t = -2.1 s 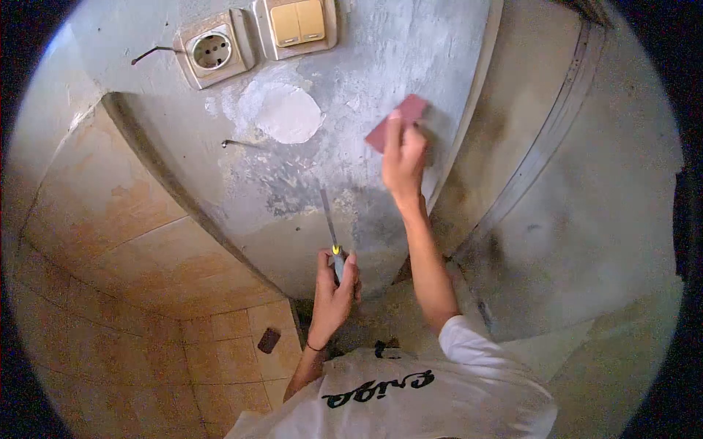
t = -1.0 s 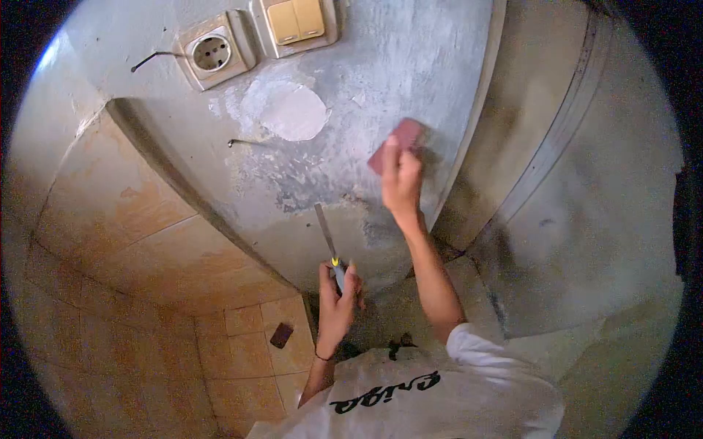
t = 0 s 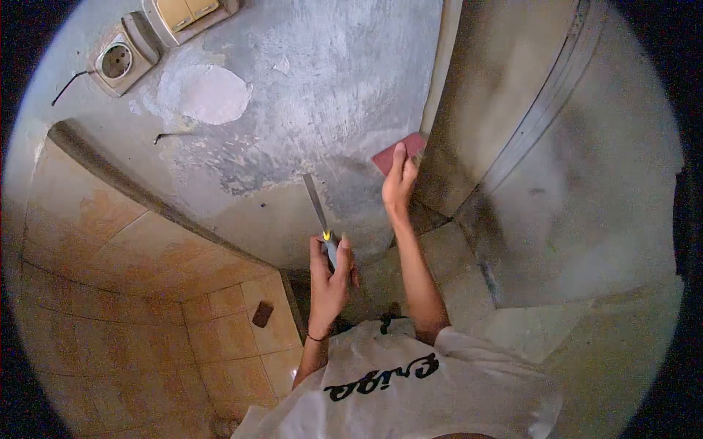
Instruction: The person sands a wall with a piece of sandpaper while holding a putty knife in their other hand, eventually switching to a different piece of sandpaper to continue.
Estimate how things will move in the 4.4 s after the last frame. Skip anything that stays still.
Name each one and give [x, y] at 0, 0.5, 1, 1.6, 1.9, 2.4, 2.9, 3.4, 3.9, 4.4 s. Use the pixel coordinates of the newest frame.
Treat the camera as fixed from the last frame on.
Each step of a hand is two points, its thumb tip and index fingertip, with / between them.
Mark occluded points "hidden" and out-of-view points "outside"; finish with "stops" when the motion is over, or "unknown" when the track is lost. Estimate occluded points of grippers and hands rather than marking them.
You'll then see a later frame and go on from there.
folded reddish sandpaper: [398, 153] [402, 153] [396, 149] [375, 155] [327, 158] [314, 162] [305, 168] [330, 160] [357, 152] [386, 148]
putty knife with gray and yellow handle: [324, 227] [314, 219] [321, 219] [296, 225] [286, 228] [258, 246] [240, 246] [248, 241] [258, 239] [282, 230]
left hand: [344, 242]/[339, 248] [335, 229]/[331, 234] [339, 232]/[335, 237] [315, 239]/[310, 243] [302, 244]/[297, 247] [272, 263]/[268, 262] [257, 261]/[254, 263] [264, 254]/[262, 258] [275, 252]/[274, 256] [301, 244]/[299, 248]
right hand: [401, 146]/[393, 164] [403, 147]/[392, 160] [399, 141]/[392, 165] [376, 147]/[368, 172] [321, 157]/[323, 177] [307, 158]/[306, 179] [293, 169]/[294, 188] [325, 158]/[320, 179] [353, 148]/[347, 169] [381, 143]/[374, 167]

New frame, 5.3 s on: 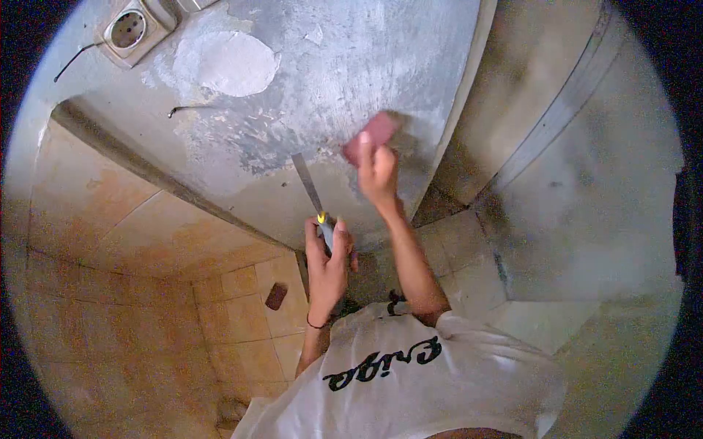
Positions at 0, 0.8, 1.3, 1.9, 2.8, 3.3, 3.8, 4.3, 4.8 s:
folded reddish sandpaper: [370, 137] [407, 142] [422, 137] [432, 129] [419, 141] [406, 149] [389, 149] [366, 143] [355, 146]
putty knife with gray and yellow handle: [317, 210] [334, 206] [344, 200] [374, 190] [368, 200] [343, 212] [310, 217] [302, 212] [292, 211]
left hand: [341, 222]/[337, 228] [357, 220]/[351, 224] [366, 214]/[362, 218] [392, 203]/[385, 210] [388, 214]/[380, 219] [364, 224]/[356, 230] [329, 230]/[324, 234] [319, 229]/[316, 232] [311, 227]/[307, 230]
right hand: [364, 137]/[364, 158] [407, 135]/[397, 153] [424, 126]/[414, 143] [437, 124]/[422, 135] [424, 135]/[411, 146] [408, 140]/[393, 152] [394, 141]/[378, 159] [362, 139]/[357, 161] [347, 145]/[345, 157]

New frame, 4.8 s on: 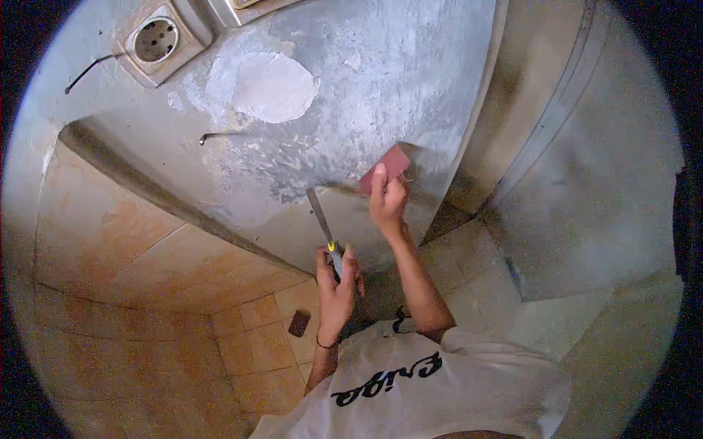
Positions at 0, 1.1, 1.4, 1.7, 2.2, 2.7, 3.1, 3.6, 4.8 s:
folded reddish sandpaper: [384, 169] [411, 173] [412, 172] [411, 173] [404, 180] [404, 180] [410, 173] [421, 177] [440, 173]
putty knife with gray and yellow handle: [328, 238] [376, 227] [380, 227] [381, 229] [373, 235] [360, 235] [368, 231] [391, 225] [419, 211]
left hand: [349, 252]/[344, 256] [396, 239]/[391, 243] [403, 240]/[383, 233] [401, 239]/[395, 242] [392, 246]/[385, 250] [376, 250]/[370, 250] [389, 246]/[380, 240] [408, 239]/[400, 242] [436, 222]/[429, 227]
right hand: [378, 168]/[374, 181] [410, 167]/[406, 186] [411, 165]/[406, 188] [412, 169]/[403, 182] [403, 176]/[394, 187] [408, 176]/[399, 195] [412, 170]/[403, 188] [423, 173]/[413, 184] [446, 167]/[436, 167]

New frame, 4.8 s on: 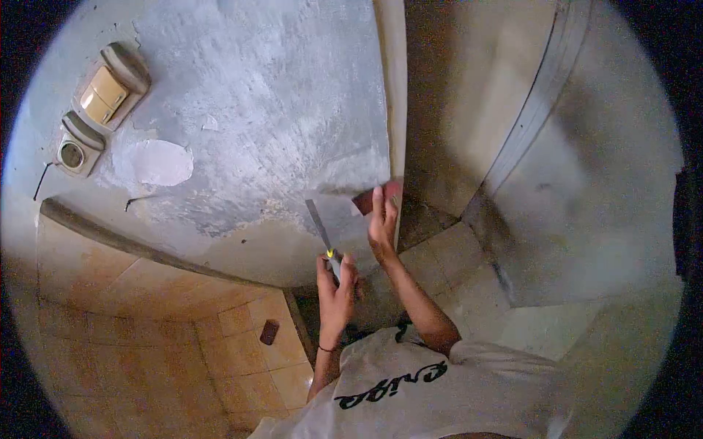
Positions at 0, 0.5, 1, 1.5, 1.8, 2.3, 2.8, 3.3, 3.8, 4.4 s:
folded reddish sandpaper: [377, 196] [377, 188] [378, 200] [372, 190] [375, 196] [370, 181] [366, 165] [363, 174] [367, 170] [366, 161]
putty knife with gray and yellow handle: [327, 246] [319, 256] [300, 262] [303, 262] [304, 258] [303, 254] [317, 252] [308, 256] [302, 257] [301, 259]
left hand: [345, 258]/[341, 261] [338, 271]/[325, 262] [317, 274]/[315, 278] [320, 276]/[317, 280] [320, 271]/[318, 274] [320, 267]/[318, 270] [334, 267]/[331, 271] [324, 269]/[320, 272] [318, 272]/[316, 273] [317, 273]/[314, 276]
right hand: [379, 191]/[377, 188] [378, 185]/[374, 186] [380, 194]/[375, 193] [376, 183]/[378, 187] [373, 188]/[371, 189] [375, 173]/[366, 183] [367, 161]/[363, 172] [363, 166]/[359, 171] [366, 160]/[361, 168] [368, 150]/[364, 156]

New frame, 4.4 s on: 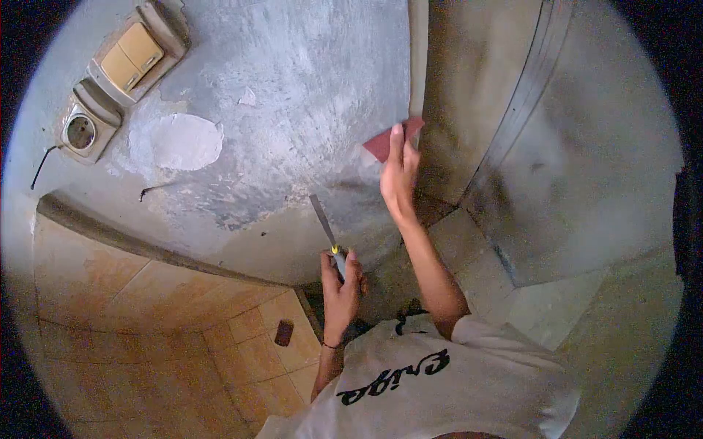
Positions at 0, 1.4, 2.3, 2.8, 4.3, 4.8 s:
folded reddish sandpaper: [393, 139] [399, 169] [372, 165] [353, 162] [344, 175] [275, 205]
putty knife with gray and yellow handle: [333, 243] [336, 243] [317, 251] [311, 254] [283, 271] [264, 279]
left hand: [351, 254]/[347, 260] [358, 252]/[342, 244] [335, 262]/[331, 267] [328, 267]/[323, 271] [300, 284]/[295, 285] [281, 292]/[280, 295]
right hand: [398, 128]/[388, 137] [400, 161]/[392, 178] [372, 156]/[369, 177] [354, 151]/[354, 181] [341, 165]/[341, 185] [262, 195]/[271, 198]

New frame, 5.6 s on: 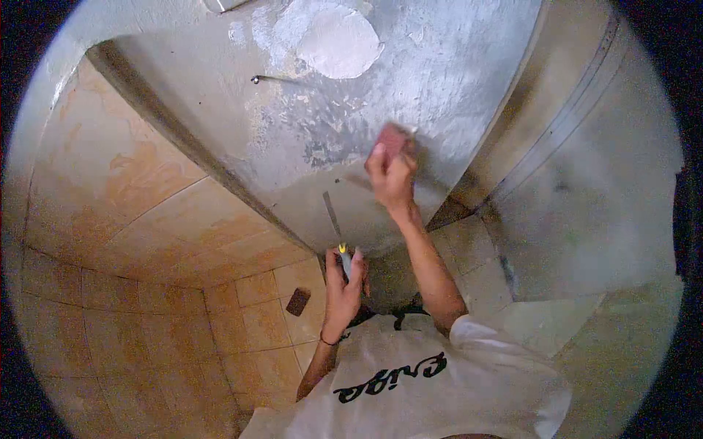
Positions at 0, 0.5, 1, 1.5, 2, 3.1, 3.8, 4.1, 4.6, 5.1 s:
folded reddish sandpaper: [390, 145] [360, 155] [333, 162] [340, 154] [359, 138] [435, 127] [475, 123] [476, 131] [490, 123] [483, 126]
putty knife with gray and yellow handle: [339, 240] [335, 240] [317, 250] [310, 246] [303, 249] [353, 238] [405, 217] [420, 214] [431, 211] [431, 210]
left hand: [358, 255]/[354, 259] [357, 253]/[352, 257] [340, 260]/[335, 262] [328, 258]/[325, 262] [323, 261]/[319, 263] [373, 252]/[367, 257] [423, 231]/[416, 237] [437, 226]/[429, 232] [447, 223]/[438, 230] [446, 222]/[438, 229]
right hand: [372, 149]/[374, 150] [352, 155]/[358, 155] [322, 173]/[324, 165] [318, 164]/[324, 164] [334, 149]/[339, 134] [418, 127]/[413, 147] [472, 116]/[464, 133] [473, 125]/[466, 139] [489, 118]/[481, 135] [485, 120]/[476, 139]

